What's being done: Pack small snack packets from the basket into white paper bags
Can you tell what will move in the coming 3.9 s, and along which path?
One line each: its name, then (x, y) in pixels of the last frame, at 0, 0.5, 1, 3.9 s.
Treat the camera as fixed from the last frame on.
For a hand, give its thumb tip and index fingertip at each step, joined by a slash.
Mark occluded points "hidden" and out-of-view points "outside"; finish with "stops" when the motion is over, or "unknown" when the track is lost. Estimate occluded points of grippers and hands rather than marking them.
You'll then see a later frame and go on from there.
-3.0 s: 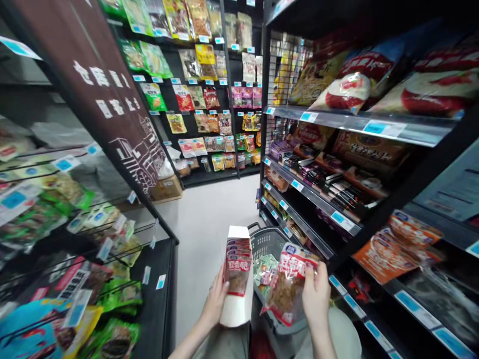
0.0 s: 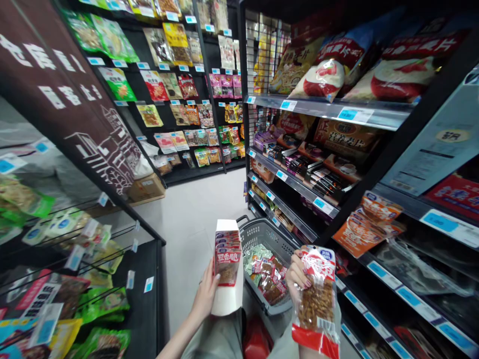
red and clear snack packet: (317, 299) (314, 299) (293, 287) outside
right hand: (314, 263)/(309, 262) (321, 272)/(307, 262) (300, 265)/(302, 264) outside

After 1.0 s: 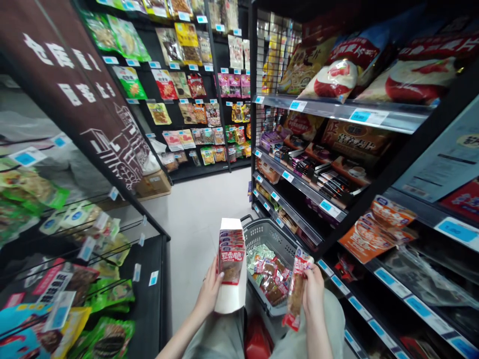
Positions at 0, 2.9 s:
red and clear snack packet: (297, 289) outside
right hand: (305, 268)/(307, 267) outside

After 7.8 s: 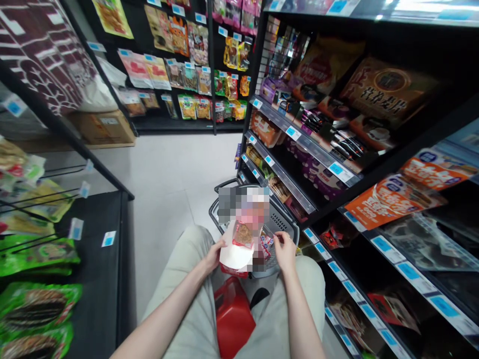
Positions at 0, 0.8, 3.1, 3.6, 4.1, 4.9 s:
white and red open snack carton: (240, 239) (249, 251) (245, 248) stops
red and clear snack packet: hidden (250, 241) hidden hidden (308, 263) (308, 265)
right hand: (276, 237)/(275, 235) (262, 241)/(264, 242) unknown

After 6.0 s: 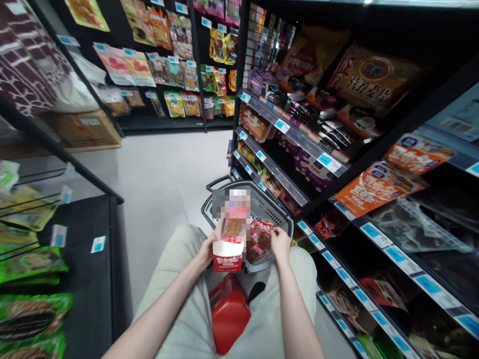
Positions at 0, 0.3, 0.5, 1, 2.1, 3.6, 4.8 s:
white and red open snack carton: (231, 239) (233, 240) (233, 240) (236, 242) (240, 246) (238, 248) (236, 240)
red and clear snack packet: (234, 225) (236, 227) (236, 228) (239, 230) (248, 233) (305, 264) (276, 231)
red and clear snack packet: hidden hidden hidden hidden hidden (246, 233) (242, 224)
left hand: (219, 239)/(225, 232) (221, 241)/(226, 233) (221, 241)/(226, 232) (224, 245)/(230, 229) (226, 249)/(233, 232) (227, 248)/(234, 233) (224, 244)/(230, 232)
right hand: (273, 231)/(270, 231) (269, 234)/(266, 234) (268, 237)/(265, 237) (265, 229)/(263, 224) (265, 230)/(262, 228) (311, 236)/(307, 233) (293, 230)/(293, 228)

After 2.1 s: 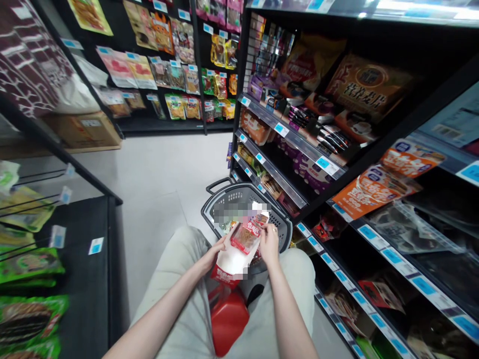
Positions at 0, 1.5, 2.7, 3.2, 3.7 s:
red and clear snack packet: (248, 234) (304, 265) (275, 232) (260, 246) hidden
red and clear snack packet: hidden (245, 235) (241, 226) (241, 226) (245, 230)
right hand: (264, 232)/(262, 229) (310, 237)/(306, 234) (292, 231)/(292, 229) (275, 237)/(272, 235) (261, 233)/(262, 222)

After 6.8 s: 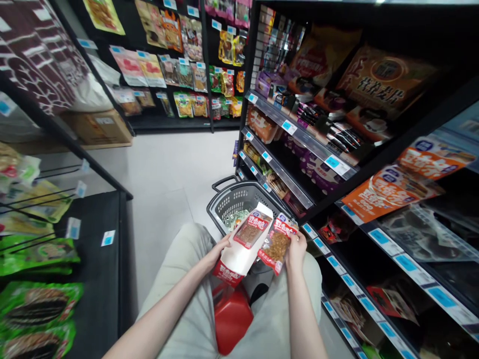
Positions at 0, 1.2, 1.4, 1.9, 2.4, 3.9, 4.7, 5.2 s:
red and clear snack packet: hidden (260, 235) (261, 234) (265, 229) (267, 230) (269, 231) (296, 240) (287, 235)

